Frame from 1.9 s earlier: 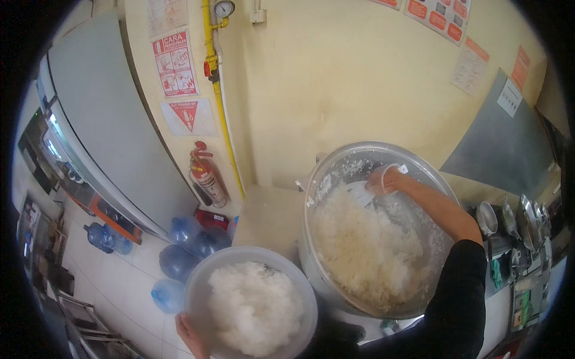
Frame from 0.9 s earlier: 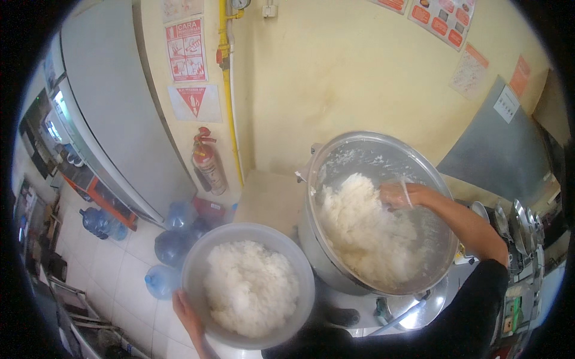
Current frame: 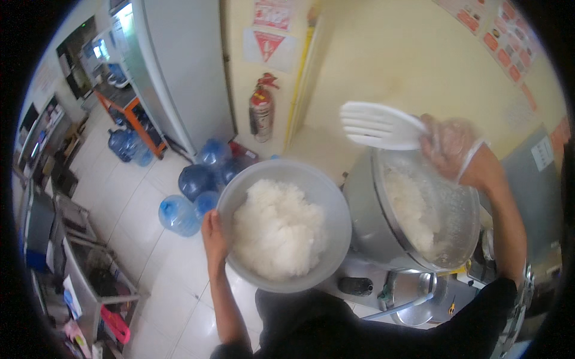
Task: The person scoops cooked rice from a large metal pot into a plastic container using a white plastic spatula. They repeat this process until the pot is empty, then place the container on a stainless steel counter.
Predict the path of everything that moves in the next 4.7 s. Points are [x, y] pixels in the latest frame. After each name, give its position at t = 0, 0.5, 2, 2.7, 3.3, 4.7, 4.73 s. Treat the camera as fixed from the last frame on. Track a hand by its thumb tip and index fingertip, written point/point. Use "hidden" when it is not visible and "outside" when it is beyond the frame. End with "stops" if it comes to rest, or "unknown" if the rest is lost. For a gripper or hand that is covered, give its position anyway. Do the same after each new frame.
white slotted plastic spatula: [397, 128] [427, 210] hidden [321, 241] [326, 237] [365, 187] [382, 177]
left hand: [214, 212]/[221, 214] [208, 216]/[212, 216] [209, 217]/[205, 212] [213, 210]/[222, 213] stops
right hand: [425, 144]/[431, 137] [434, 204]/[439, 207] [460, 173]/[460, 158] [355, 249]/[353, 236] [341, 245]/[344, 240] [393, 206]/[402, 201] [407, 199]/[415, 195]

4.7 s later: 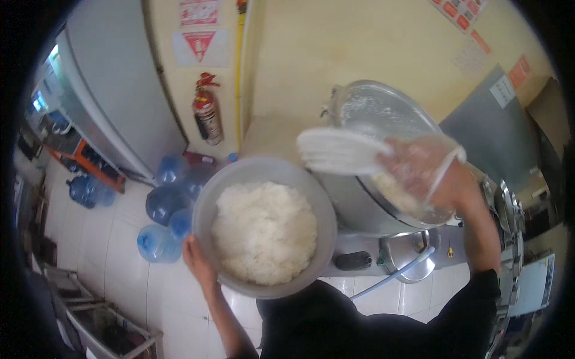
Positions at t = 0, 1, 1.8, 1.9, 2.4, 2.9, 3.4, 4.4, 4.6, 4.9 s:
round grey plastic bowl: [265, 227] [252, 236] [253, 232] [254, 231] [264, 227] [260, 229] [257, 233] [259, 229] [263, 227] [265, 228]
white slotted plastic spatula: [355, 153] hidden hidden hidden [271, 182] [411, 124] hidden hidden [332, 163] [303, 184]
left hand: [192, 237]/[199, 235] [182, 245]/[177, 242] [182, 244]/[183, 239] [182, 244]/[184, 239] [189, 236]/[197, 232] [186, 242]/[186, 238] [183, 244]/[189, 240] [189, 242]/[185, 237] [187, 238]/[193, 236] [189, 235]/[198, 235]
right hand: [387, 170]/[393, 162] [408, 201]/[413, 202] [423, 173]/[423, 170] [428, 166]/[426, 160] [324, 178]/[314, 170] [428, 127]/[433, 125] [378, 168]/[382, 164] [432, 149]/[425, 127] [388, 173]/[370, 153] [349, 190]/[340, 183]

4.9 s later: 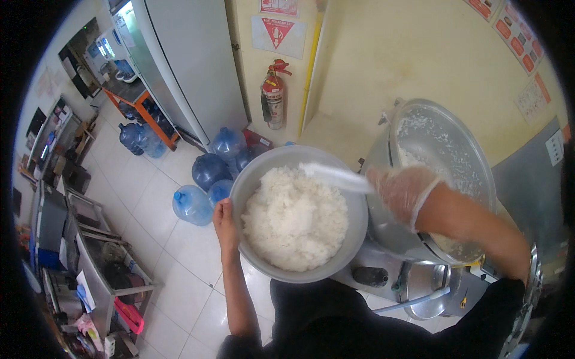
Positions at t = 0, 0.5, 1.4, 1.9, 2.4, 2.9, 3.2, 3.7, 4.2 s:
round grey plastic bowl: [299, 215] [298, 214] [293, 215] [288, 220] [289, 219] [290, 216] [295, 215] stops
white slotted plastic spatula: [346, 180] [283, 189] [457, 193] hidden hidden hidden hidden [343, 187] [335, 232]
left hand: [226, 199]/[234, 202] [227, 198]/[236, 201] [221, 202]/[228, 201] [216, 204]/[220, 203] [219, 204]/[227, 207] [215, 204]/[222, 204] [222, 202]/[228, 201] [227, 199]/[235, 201] [227, 199]/[235, 201]
right hand: [386, 198]/[380, 188] [307, 198]/[307, 194] [469, 195]/[475, 200] [424, 179]/[429, 178] [428, 192]/[436, 193] [459, 204]/[461, 197] [483, 175]/[484, 164] [379, 205]/[376, 194] [355, 243]/[355, 238]

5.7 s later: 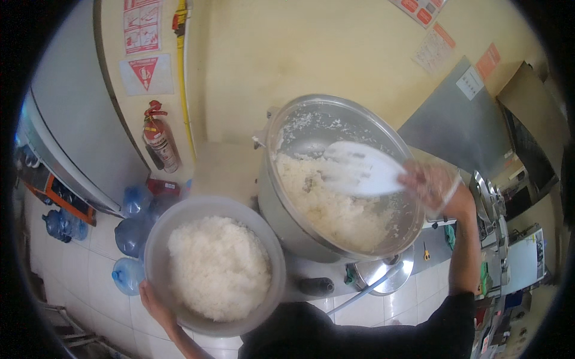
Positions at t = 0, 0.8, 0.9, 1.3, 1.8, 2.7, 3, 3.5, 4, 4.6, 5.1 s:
white slotted plastic spatula: [373, 171] hidden hidden hidden hidden [252, 264] [204, 269] [228, 290] [211, 250] [211, 298] [386, 186]
right hand: [407, 193]/[399, 178] [322, 174]/[331, 171] [325, 178]/[335, 173] [340, 187]/[351, 183] [387, 179]/[384, 165] [279, 273]/[277, 262] [224, 288]/[223, 279] [248, 290]/[252, 280] [222, 254]/[231, 246] [228, 296]/[236, 293] [402, 189]/[412, 186]

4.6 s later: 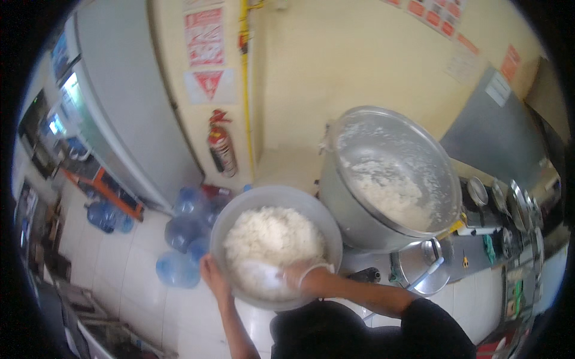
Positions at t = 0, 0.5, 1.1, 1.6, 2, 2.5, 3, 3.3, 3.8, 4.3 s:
round grey plastic bowl: [276, 248] [272, 252] [270, 259] [264, 257] [268, 252] [273, 249] [277, 247] [272, 246] [271, 253] [289, 250]
white slotted plastic spatula: [268, 275] [424, 179] hidden hidden hidden [410, 160] [300, 205] [285, 272] [310, 249] [349, 254]
left hand: [209, 256]/[216, 255] [203, 260]/[209, 258] [201, 264]/[206, 269] [200, 264]/[203, 267] [201, 261]/[208, 262] [206, 258]/[212, 258] [210, 255]/[216, 253] [220, 251]/[222, 250] [218, 248]/[223, 246] [234, 267]/[224, 258]
right hand: [285, 273]/[291, 273] [437, 179]/[446, 179] [399, 222]/[398, 221] [384, 216]/[384, 213] [401, 203]/[402, 197] [419, 178]/[419, 167] [341, 215]/[338, 204] [310, 276]/[300, 265] [318, 258]/[313, 247] [368, 274]/[368, 264]

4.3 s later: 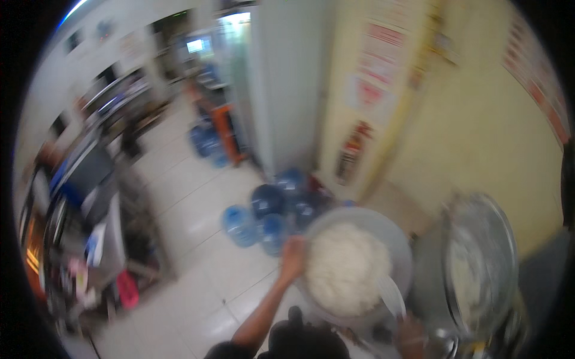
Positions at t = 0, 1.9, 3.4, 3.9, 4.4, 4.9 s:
round grey plastic bowl: [354, 267] [338, 279] [354, 280] [351, 284] [355, 281] [357, 280]
white slotted plastic spatula: [394, 301] hidden [496, 265] hidden hidden hidden
left hand: [303, 250]/[300, 239] [289, 253]/[286, 252] [301, 254]/[296, 250] [300, 257]/[300, 259] [305, 252]/[304, 255] [300, 254]/[303, 257]
right hand: [394, 326]/[400, 318] [462, 299]/[457, 293] [507, 269]/[511, 275] [459, 278]/[461, 277] [476, 285]/[475, 279] [518, 257]/[515, 248]

